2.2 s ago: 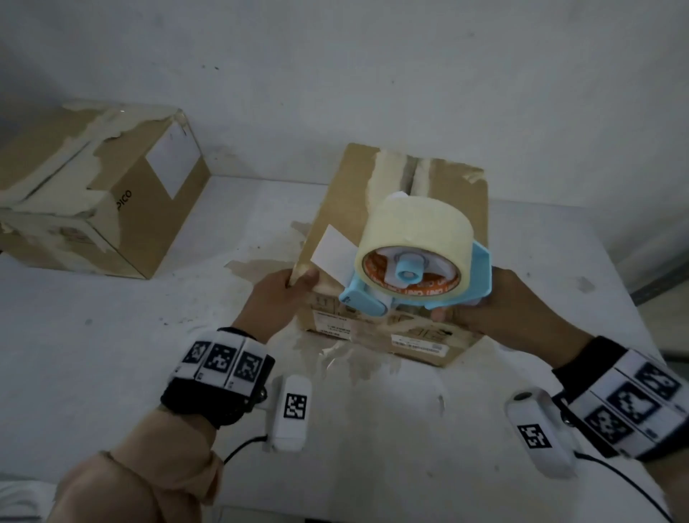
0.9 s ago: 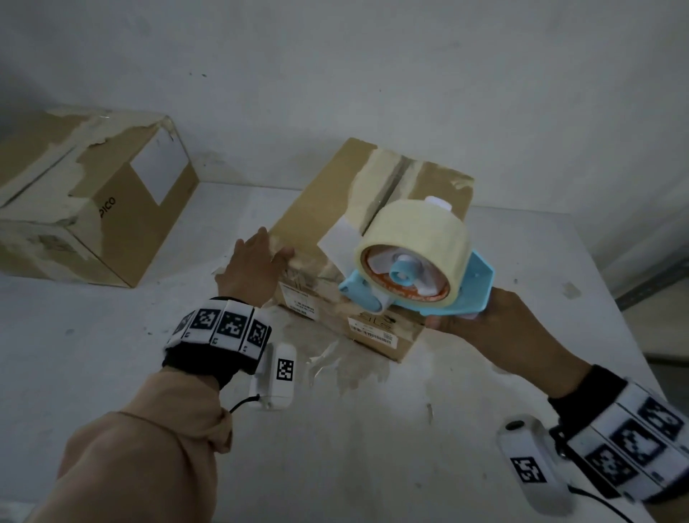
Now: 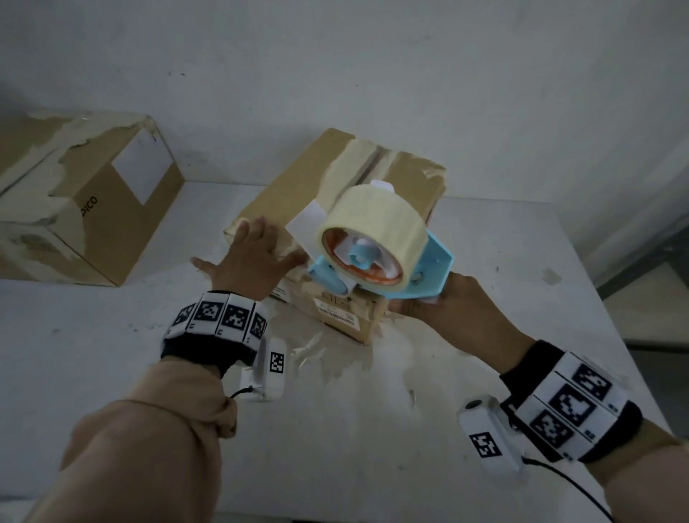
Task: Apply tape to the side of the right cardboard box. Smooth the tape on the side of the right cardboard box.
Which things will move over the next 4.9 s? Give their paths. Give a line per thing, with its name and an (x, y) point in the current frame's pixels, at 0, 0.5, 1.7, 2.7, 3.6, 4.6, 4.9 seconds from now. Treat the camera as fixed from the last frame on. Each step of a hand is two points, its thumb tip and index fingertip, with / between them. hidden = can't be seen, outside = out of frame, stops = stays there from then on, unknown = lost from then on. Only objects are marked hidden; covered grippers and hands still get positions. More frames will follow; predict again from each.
blue tape dispenser with clear tape roll: (378, 246) (438, 286) (466, 354) (427, 348) (434, 350) stops
left hand: (305, 248)/(274, 217) (309, 246)/(274, 218) (312, 249)/(278, 219) (296, 233)/(280, 205) (303, 256)/(297, 217) (320, 286)/(307, 266) (323, 271)/(306, 269)
right hand: (385, 305)/(394, 286) (448, 342)/(465, 334) (468, 399)/(491, 388) (411, 337)/(446, 279) (305, 291)/(342, 237) (339, 286)/(357, 247) (345, 267)/(368, 266)

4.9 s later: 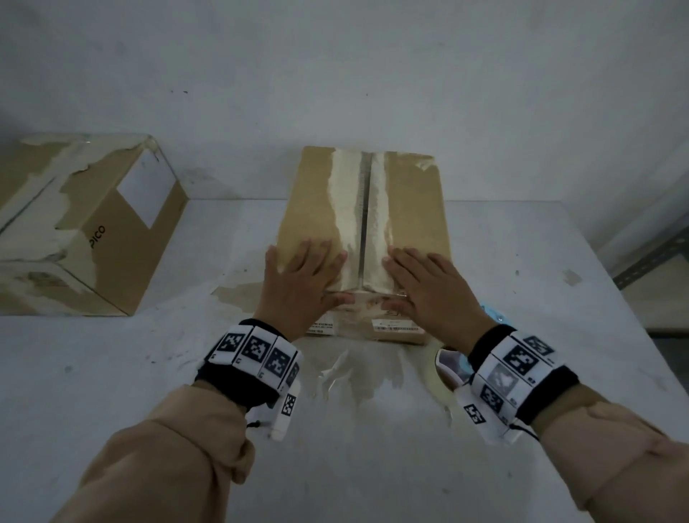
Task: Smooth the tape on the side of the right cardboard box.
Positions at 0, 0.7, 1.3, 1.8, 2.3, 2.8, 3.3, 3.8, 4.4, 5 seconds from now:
left hand: (353, 292)/(329, 288) (299, 286)/(300, 241) (284, 286)/(273, 255) (272, 313)/(272, 260) (264, 319)/(271, 257) (277, 296)/(272, 266) (253, 318)/(257, 294) (252, 279)/(275, 263) (280, 299)/(272, 260) (281, 299)/(272, 258)
right hand: (377, 287)/(394, 282) (429, 299)/(425, 251) (441, 303)/(434, 280) (468, 305)/(445, 289) (474, 266)/(436, 256) (384, 292)/(391, 264) (386, 291)/(392, 272) (386, 299)/(389, 263) (387, 300)/(387, 260) (387, 306)/(387, 258)

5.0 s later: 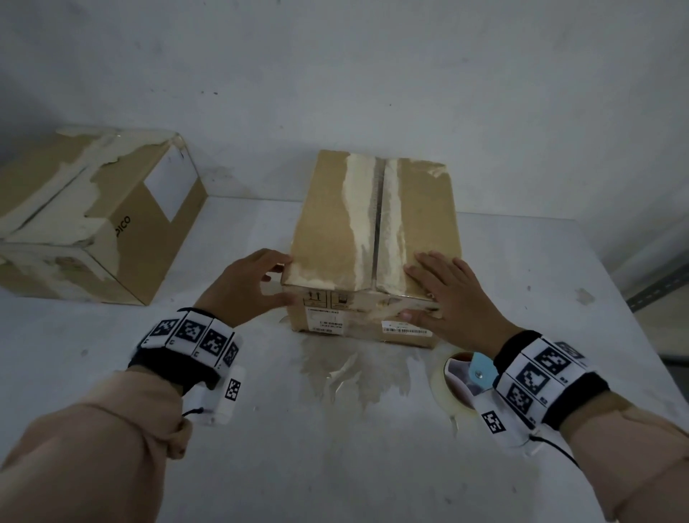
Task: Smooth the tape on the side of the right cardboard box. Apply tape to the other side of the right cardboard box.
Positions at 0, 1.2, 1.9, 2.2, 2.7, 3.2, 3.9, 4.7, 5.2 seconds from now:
blue tape dispenser with clear tape roll: (472, 374) (472, 374) (472, 374) (472, 374) (472, 374) (472, 374) (472, 374) (529, 401) (645, 336)
cardboard box with torn centre seam: (375, 245) (377, 242) (382, 246) (380, 246) (376, 254) (377, 256) (375, 255) (380, 261) (377, 261)
left hand: (297, 298)/(291, 258) (354, 303)/(361, 274) (362, 272)/(339, 239) (352, 278)/(332, 243) (368, 290)/(325, 264) (370, 291)/(326, 265) (367, 292)/(325, 264) (359, 293)/(330, 252) (361, 285)/(333, 246)
right hand: (403, 312)/(403, 265) (370, 310)/(378, 266) (422, 313)/(456, 247) (398, 313)/(427, 259) (444, 332)/(487, 270) (425, 316)/(469, 257) (457, 339)/(492, 285) (482, 424)/(516, 355) (566, 326)/(580, 297)

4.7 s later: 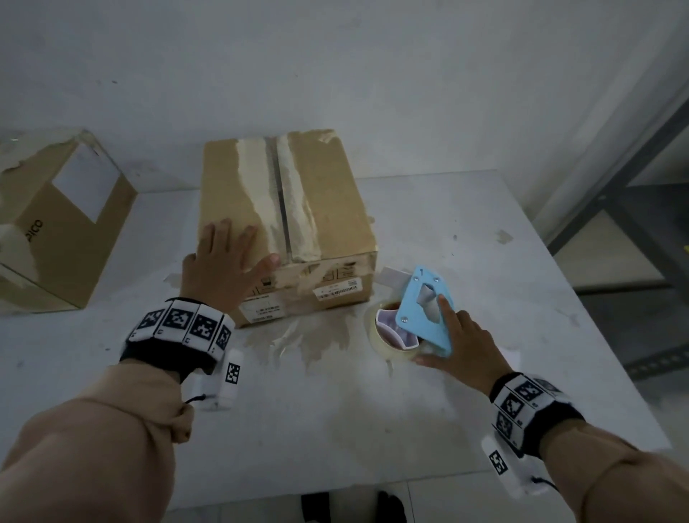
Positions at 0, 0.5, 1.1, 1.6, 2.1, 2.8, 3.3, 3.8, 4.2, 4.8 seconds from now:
blue tape dispenser with clear tape roll: (411, 320) (435, 233) (315, 111) (263, 80) (227, 53) (227, 60) (213, 83) (229, 101) (234, 113) (239, 117)
cardboard box with torn centre seam: (285, 223) (285, 225) (284, 258) (271, 273) (287, 266) (282, 243) stops
left hand: (273, 257)/(250, 225) (280, 251)/(251, 219) (270, 308)/(246, 299) (226, 225)/(241, 196) (242, 249)/(239, 220) (213, 147)/(222, 160) (213, 171)/(215, 171) (189, 177)/(194, 191) (191, 183)/(194, 194) (196, 190)/(200, 201)
right hand: (410, 359)/(438, 295) (453, 255)/(471, 230) (330, 163)/(343, 153) (295, 129)/(304, 141) (268, 84)/(276, 113) (264, 93)/(277, 112) (259, 111)/(270, 105) (285, 121)/(287, 117) (284, 129)/(285, 125) (282, 130)/(291, 127)

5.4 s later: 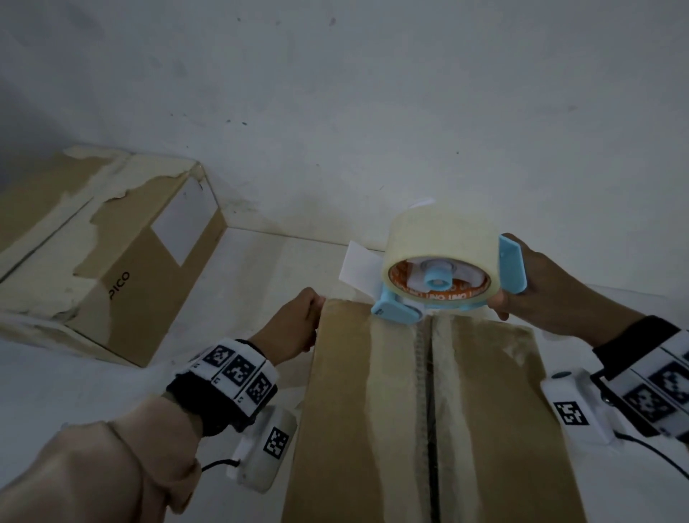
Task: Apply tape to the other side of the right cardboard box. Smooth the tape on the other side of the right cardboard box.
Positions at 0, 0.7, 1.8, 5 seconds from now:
blue tape dispenser with clear tape roll: (444, 266) (445, 267) (440, 264) (576, 456)
cardboard box with torn centre seam: (431, 426) (434, 430) (336, 419) (362, 464)
left hand: (319, 301)/(315, 316) (366, 319)/(352, 313) (361, 297)/(367, 263) (408, 326)/(408, 295)
right hand: (489, 289)/(468, 252) (485, 302)/(474, 254) (450, 332)/(476, 285) outside/(630, 488)

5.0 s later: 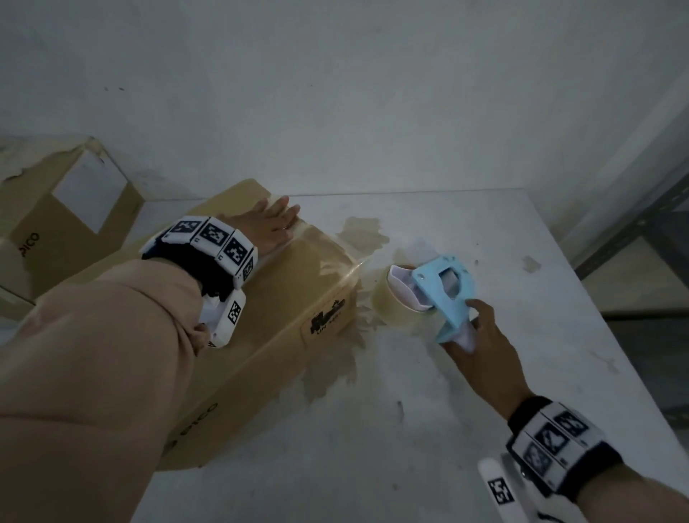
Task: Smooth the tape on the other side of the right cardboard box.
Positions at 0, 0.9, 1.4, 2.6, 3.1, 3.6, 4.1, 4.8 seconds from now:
blue tape dispenser with clear tape roll: (426, 293) (362, 276) stops
cardboard box with torn centre seam: (248, 318) (245, 311) (226, 295) (238, 306) (238, 305) (237, 303) (231, 298) (238, 300)
left hand: (286, 226)/(290, 207) (281, 212)/(292, 203) (274, 198)/(288, 201) (217, 199)/(208, 207) (216, 203)/(216, 208) (218, 204)/(229, 194) (202, 208)/(200, 209) (203, 214)/(211, 198)
right hand: (437, 337)/(464, 305) (288, 223)/(309, 196) (264, 232)/(268, 212) (306, 225)/(331, 220) (309, 225)/(325, 214) (309, 229)/(316, 201) (319, 212)/(318, 225) (333, 217)/(327, 234)

